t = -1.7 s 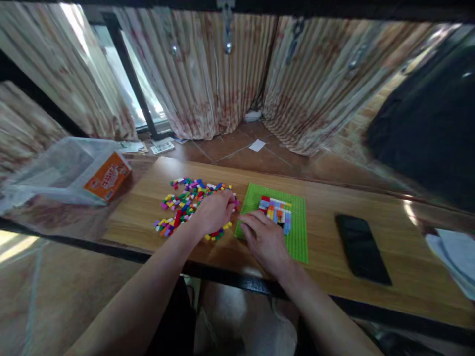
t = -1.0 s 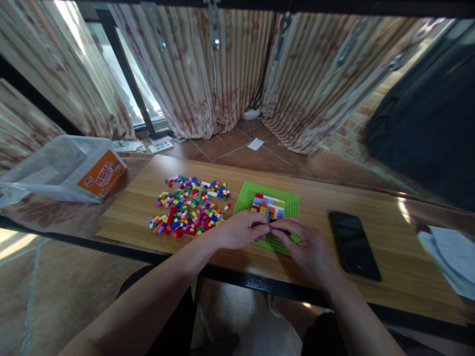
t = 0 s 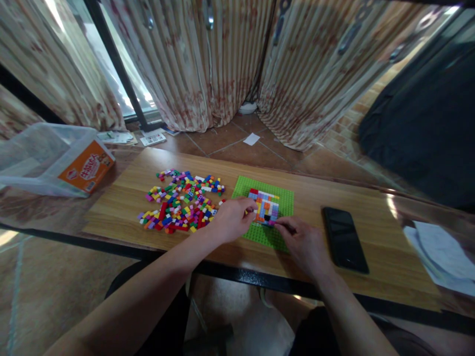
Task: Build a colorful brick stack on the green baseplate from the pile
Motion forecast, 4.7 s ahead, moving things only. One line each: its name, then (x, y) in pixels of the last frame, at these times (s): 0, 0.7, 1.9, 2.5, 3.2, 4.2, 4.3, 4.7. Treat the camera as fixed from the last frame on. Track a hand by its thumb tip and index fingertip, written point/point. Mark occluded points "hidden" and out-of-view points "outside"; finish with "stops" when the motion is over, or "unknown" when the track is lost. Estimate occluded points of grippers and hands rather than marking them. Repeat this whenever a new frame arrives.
left hand: (253, 213)/(256, 214) (263, 230)/(272, 223) (234, 200)/(238, 200) (223, 202)/(222, 204) (250, 213)/(254, 209) (250, 209)/(256, 208) (251, 210)/(256, 208) (258, 211)/(258, 213)
right hand: (277, 225)/(273, 225) (275, 224)/(272, 227) (291, 199)/(292, 202) (277, 203)/(278, 206) (256, 213)/(251, 206) (273, 205)/(268, 202) (275, 203)/(271, 200) (279, 204)/(278, 209)

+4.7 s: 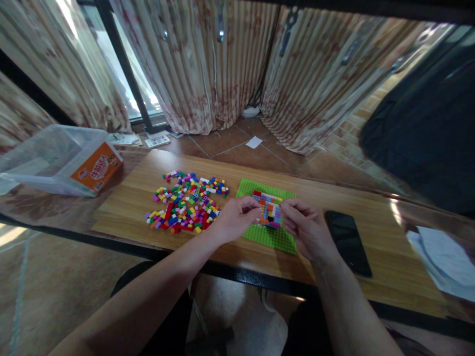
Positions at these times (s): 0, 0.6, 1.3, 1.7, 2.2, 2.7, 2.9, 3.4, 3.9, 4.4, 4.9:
small white brick: (262, 210) (267, 216) (273, 223) (271, 223) (269, 222) (269, 222) (270, 222) (269, 221) (269, 222) (270, 222) (276, 226)
left hand: (263, 212)/(263, 214) (270, 214)/(266, 214) (256, 205)/(257, 208) (258, 207)/(255, 211) (258, 209)/(257, 213) (258, 210)/(259, 214) (259, 210)/(259, 214) (259, 210)/(259, 216) (259, 211)/(259, 216) (258, 211)/(258, 215) (249, 218)/(256, 210)
right hand: (284, 205)/(283, 211) (266, 217)/(263, 214) (274, 223)/(274, 221) (272, 223)/(271, 223) (271, 223)/(269, 226) (273, 224)/(271, 224) (275, 221)/(272, 221) (272, 221)/(269, 224) (271, 221)/(267, 224) (273, 219)/(270, 222) (297, 214)/(296, 204)

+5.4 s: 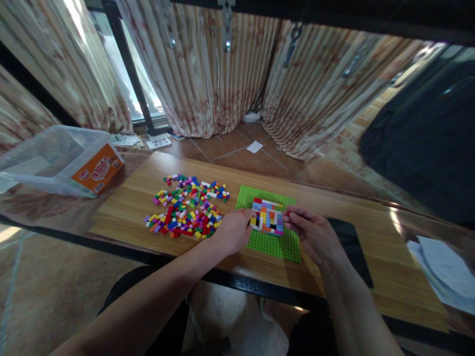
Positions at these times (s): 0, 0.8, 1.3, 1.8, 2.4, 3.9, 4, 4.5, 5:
green baseplate with brick stack: (267, 222) (273, 225) (278, 225) (275, 223) (274, 228) stops
left hand: (250, 226)/(256, 220) (269, 243)/(275, 235) (261, 245)/(262, 208) (271, 248)/(263, 209) (267, 250)/(260, 220) (174, 199)/(186, 195) (174, 198)/(185, 192) (171, 213)/(167, 212) (172, 212)/(176, 210)
right hand: (289, 214)/(289, 210) (284, 215)/(283, 210) (313, 208)/(312, 203) (309, 205)/(310, 205) (300, 212)/(296, 210) (225, 227)/(222, 223) (225, 227)/(220, 222) (227, 229)/(222, 226) (221, 227)/(218, 222)

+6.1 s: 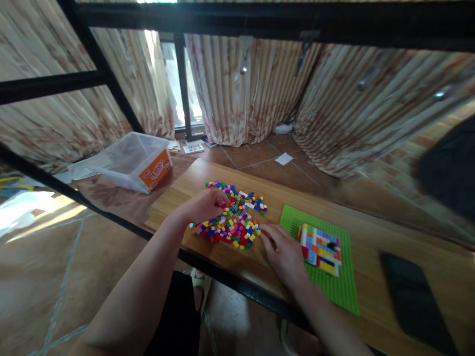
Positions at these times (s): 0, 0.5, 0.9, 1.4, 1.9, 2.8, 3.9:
long red brick: (224, 206) (282, 229) (338, 252) (331, 259) (334, 258) (334, 261) (332, 263)
left hand: (223, 212)/(230, 210) (288, 236)/(284, 232) (315, 248)/(315, 250) (316, 259)/(325, 255) (317, 268)/(330, 257) (316, 266)/(327, 255) (271, 204)/(274, 197)
right hand: (265, 236)/(258, 228) (288, 240)/(281, 235) (348, 260)/(338, 257) (341, 267)/(333, 265) (339, 263)/(338, 265) (341, 259)/(339, 271) (364, 234)/(350, 242)

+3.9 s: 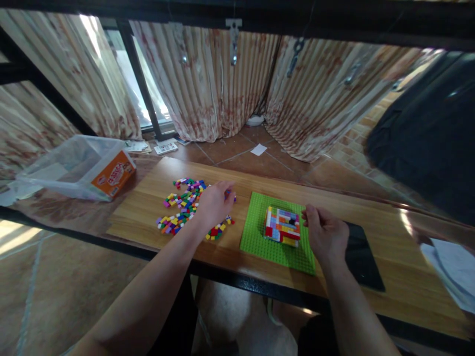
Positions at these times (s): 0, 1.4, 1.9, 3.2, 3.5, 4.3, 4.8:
small pink brick: hidden hidden hidden hidden hidden (198, 205) (230, 213)
left hand: (233, 194)/(236, 187) (200, 185)/(205, 186) (200, 191)/(204, 197) (177, 203)/(183, 205) (183, 214)/(181, 206) (200, 213)/(195, 214) (228, 219)/(227, 219)
right hand: (309, 207)/(302, 216) (224, 231)/(217, 224) (234, 225)/(227, 222) (235, 223)/(230, 221) (234, 224)/(229, 223) (230, 219)/(225, 216) (229, 219)/(226, 210)

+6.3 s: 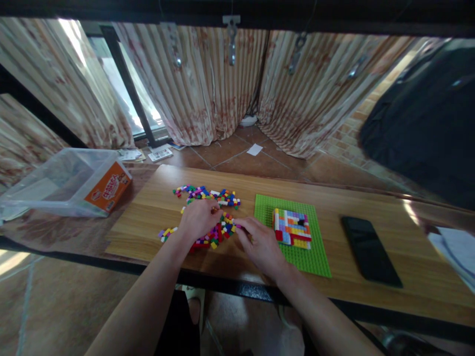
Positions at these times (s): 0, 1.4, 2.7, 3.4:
small pink brick: (238, 228) (303, 218) (296, 222) (297, 223)
left hand: (221, 210)/(218, 214) (246, 205)/(244, 209) (244, 206)/(242, 209) (241, 204)/(239, 207)
right hand: (238, 230)/(231, 227) (310, 221)/(304, 219) (298, 222)/(297, 222) (299, 224)/(299, 224)

